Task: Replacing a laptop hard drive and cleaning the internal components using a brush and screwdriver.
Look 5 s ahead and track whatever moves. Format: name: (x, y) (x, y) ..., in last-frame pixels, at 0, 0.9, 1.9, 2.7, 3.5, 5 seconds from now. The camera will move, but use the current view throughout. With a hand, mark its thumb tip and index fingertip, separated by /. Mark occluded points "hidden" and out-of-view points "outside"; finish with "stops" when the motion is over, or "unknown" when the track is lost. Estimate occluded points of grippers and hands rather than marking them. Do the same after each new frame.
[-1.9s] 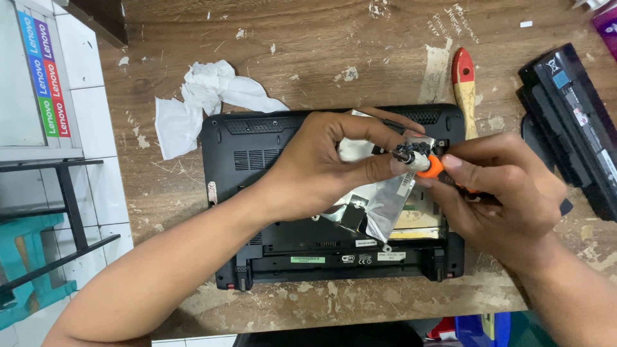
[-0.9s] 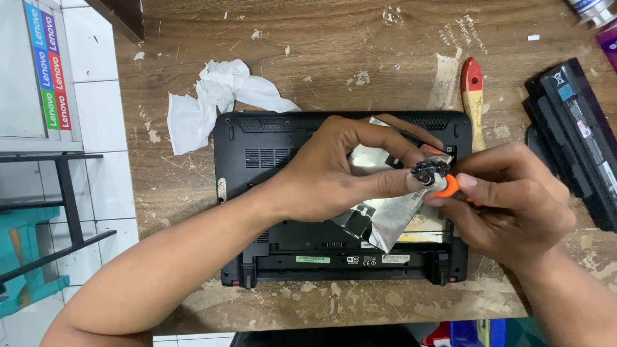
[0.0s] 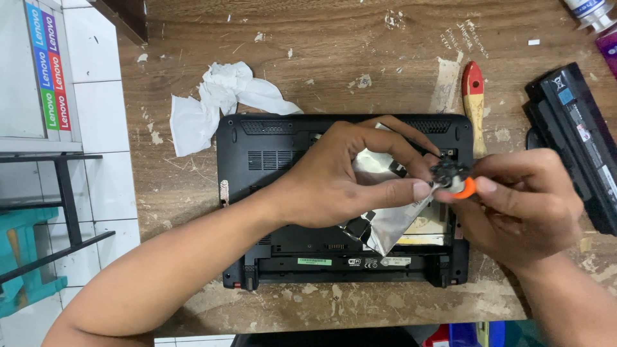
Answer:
hard drive in silver foil caddy: (388, 188) (384, 165) (388, 157) (376, 150) (373, 176) (371, 159)
orange and black screwdriver: (466, 188) (484, 174) (486, 176) (507, 161) (506, 165) (469, 162)
left hand: (423, 190)/(428, 180) (415, 161)/(415, 152) (416, 168)/(419, 158) (413, 149)/(401, 92) (413, 174)/(388, 122) (407, 168)/(381, 126)
right hand: (443, 189)/(485, 191) (471, 179)/(491, 157) (485, 180)/(481, 164) (499, 167)/(507, 152) (496, 173)/(513, 148) (475, 175)/(474, 155)

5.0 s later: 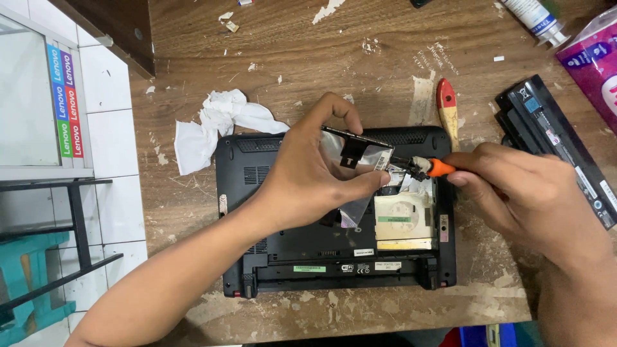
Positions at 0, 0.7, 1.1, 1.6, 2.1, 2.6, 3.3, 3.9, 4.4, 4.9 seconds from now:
orange and black screwdriver: (447, 170) (449, 169) (451, 169) (452, 167) (450, 168) (448, 167) (446, 167) (446, 171) (452, 165) (463, 162)
left hand: (386, 177)/(359, 140) (385, 180)/(360, 136) (386, 177)/(361, 135) (385, 178)/(362, 135) (383, 174)/(361, 134) (382, 174)/(362, 133) (385, 175)/(361, 135) (384, 178)/(364, 136) (390, 174)/(363, 126) (383, 152)/(374, 126)
right hand: (453, 181)/(452, 163) (446, 181)/(463, 169) (436, 186)/(477, 173) (441, 181)/(468, 167) (443, 180)/(469, 168) (437, 181)/(462, 165) (442, 186)/(446, 161) (439, 190)/(440, 166) (440, 177)/(454, 159) (459, 169)/(462, 162)

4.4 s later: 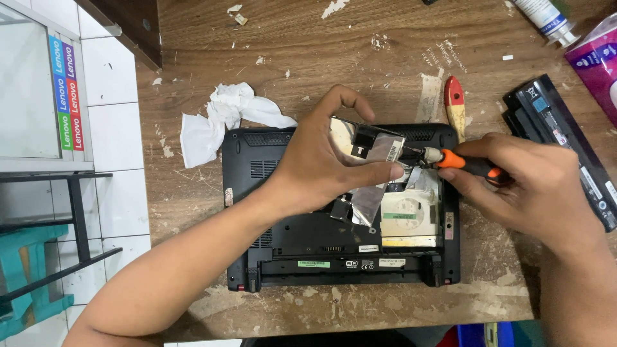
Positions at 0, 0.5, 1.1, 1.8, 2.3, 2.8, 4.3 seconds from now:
hard drive in silver foil caddy: (362, 167) (358, 163) (370, 177) (370, 186) (363, 194) (361, 200) (365, 196)
orange and black screwdriver: (458, 162) (469, 159) (455, 157) (430, 169) (430, 176) (433, 180) (436, 165)
left hand: (398, 169)/(371, 120) (392, 146)/(383, 120) (399, 160)/(397, 147) (405, 164)/(399, 158) (407, 172)/(404, 158) (405, 179)/(404, 163) (403, 165)/(405, 159)
right hand: (445, 174)/(460, 156) (465, 166)/(468, 160) (443, 168)/(460, 150) (413, 183)/(444, 161) (412, 191)/(448, 174) (411, 202)/(449, 179) (426, 183)/(447, 172)

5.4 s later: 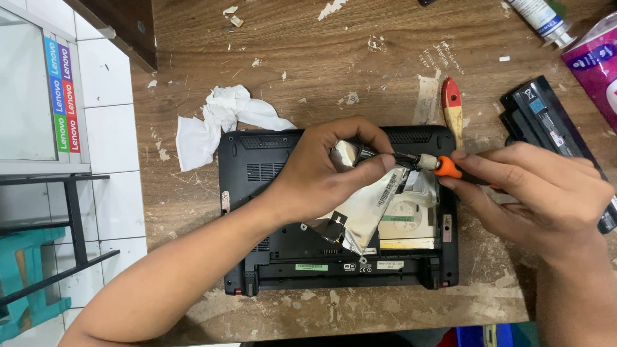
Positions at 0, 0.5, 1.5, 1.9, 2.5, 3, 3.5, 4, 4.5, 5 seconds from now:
hard drive in silver foil caddy: (360, 196) (361, 198) (358, 205) (357, 207) (354, 198) (351, 192) (352, 188) (338, 162) (336, 155) (345, 135)
orange and black screwdriver: (455, 171) (452, 172) (455, 175) (456, 178) (492, 159) (445, 236) (430, 231) (430, 207) (430, 195) (436, 184)
left hand: (392, 159)/(390, 157) (396, 167)/(394, 164) (397, 178)/(395, 178) (396, 179)/(395, 177) (395, 180)/(391, 138) (392, 170)/(381, 130) (393, 169)/(377, 130) (380, 144)/(344, 96) (375, 143)/(336, 71) (372, 127)/(346, 141)
right hand: (442, 177)/(464, 160) (437, 182)/(455, 159) (457, 174)/(461, 162) (451, 188)/(453, 161) (474, 168)/(496, 145) (440, 240)/(444, 216) (424, 228)/(432, 219) (432, 216)/(436, 201) (428, 209)/(429, 179) (432, 195)/(441, 170)

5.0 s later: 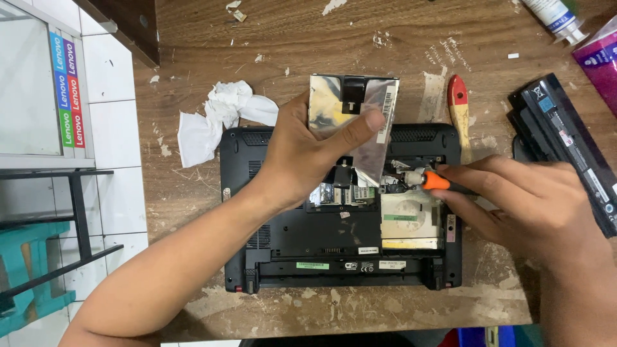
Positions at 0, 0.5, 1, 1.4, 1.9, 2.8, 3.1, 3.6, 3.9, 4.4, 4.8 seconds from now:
left hand: (379, 123)/(351, 137) (391, 159)/(371, 103) (391, 157)/(363, 93) (390, 157)/(371, 104) (392, 161)/(367, 101) (392, 164)/(322, 76) (391, 164)/(324, 76) (391, 161)/(335, 76) (390, 158)/(344, 81) (392, 160)/(328, 74) (395, 167)/(327, 76)
right hand: (438, 193)/(448, 168) (432, 191)/(447, 169) (442, 178)/(454, 179) (434, 194)/(439, 169) (434, 198)/(461, 179) (432, 199)/(451, 174) (437, 194)/(441, 177) (432, 201)/(442, 177) (432, 195)/(446, 181) (428, 202)/(438, 179) (422, 202)/(438, 177)

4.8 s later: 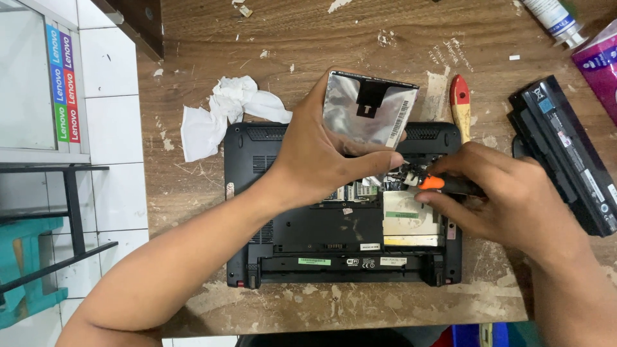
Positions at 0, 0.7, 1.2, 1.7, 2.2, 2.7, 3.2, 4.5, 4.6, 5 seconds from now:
hard drive in silver foil caddy: (365, 124) (351, 115) (370, 129) (372, 137) (374, 140) (375, 142) (379, 142) (379, 140) (377, 141) (378, 165)
orange and black screwdriver: (440, 183) (442, 173) (449, 177) (452, 179) (452, 175) (447, 171) (456, 171) (451, 167) (450, 167) (473, 176)
left hand: (398, 163)/(330, 73) (386, 135)/(329, 66) (391, 139)/(349, 76) (393, 149)/(347, 79) (397, 151)/(358, 80) (402, 156)/(372, 90) (403, 158)/(380, 128) (402, 149)/(386, 115) (401, 150)/(381, 103) (376, 164)/(392, 139)
right hand: (422, 199)/(438, 174) (433, 189)/(441, 166) (439, 171)/(454, 162) (445, 172)/(460, 164) (439, 172)/(455, 159) (444, 157)/(451, 161) (449, 155)/(455, 157) (434, 167)/(450, 150) (436, 166)/(451, 152) (456, 170)/(473, 161)

